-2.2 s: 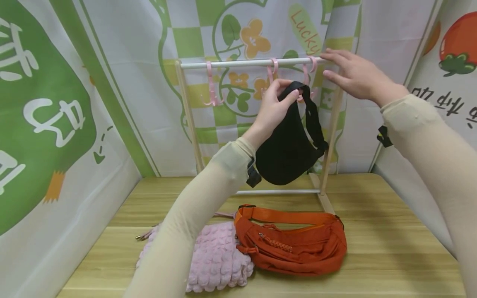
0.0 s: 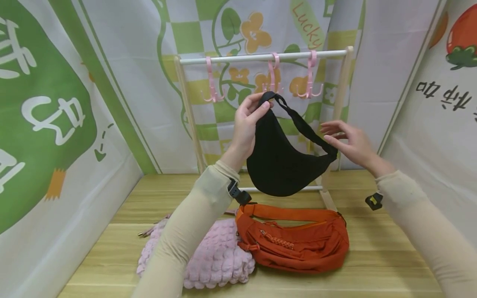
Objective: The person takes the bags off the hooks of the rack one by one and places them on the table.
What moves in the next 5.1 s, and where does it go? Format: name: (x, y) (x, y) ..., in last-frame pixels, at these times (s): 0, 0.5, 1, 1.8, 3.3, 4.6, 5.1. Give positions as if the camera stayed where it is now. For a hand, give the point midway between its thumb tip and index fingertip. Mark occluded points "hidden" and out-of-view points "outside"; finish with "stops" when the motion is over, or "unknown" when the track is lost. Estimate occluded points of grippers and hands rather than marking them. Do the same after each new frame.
black crescent shoulder bag: (283, 166) (281, 171) (281, 174) (282, 179) (288, 186) (305, 191) (311, 195)
left hand: (262, 100) (256, 104) (252, 107) (242, 113) (238, 126) (246, 134) (251, 140)
right hand: (316, 132) (314, 143) (314, 152) (318, 144) (330, 139) (349, 141) (355, 145)

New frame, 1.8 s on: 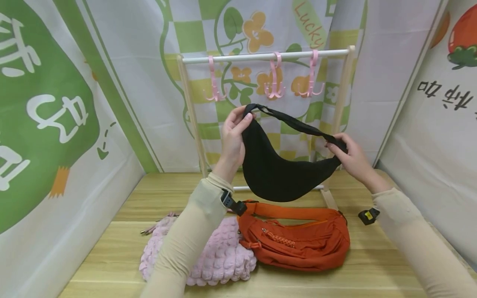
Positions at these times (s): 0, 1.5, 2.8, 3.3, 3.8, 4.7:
black crescent shoulder bag: (283, 177) (290, 185) (307, 189) (312, 193) (319, 199) (337, 208)
left hand: (244, 112) (241, 125) (248, 133) (253, 139) (261, 146) (276, 156)
right hand: (320, 143) (332, 138) (350, 140) (356, 144) (362, 149) (379, 159)

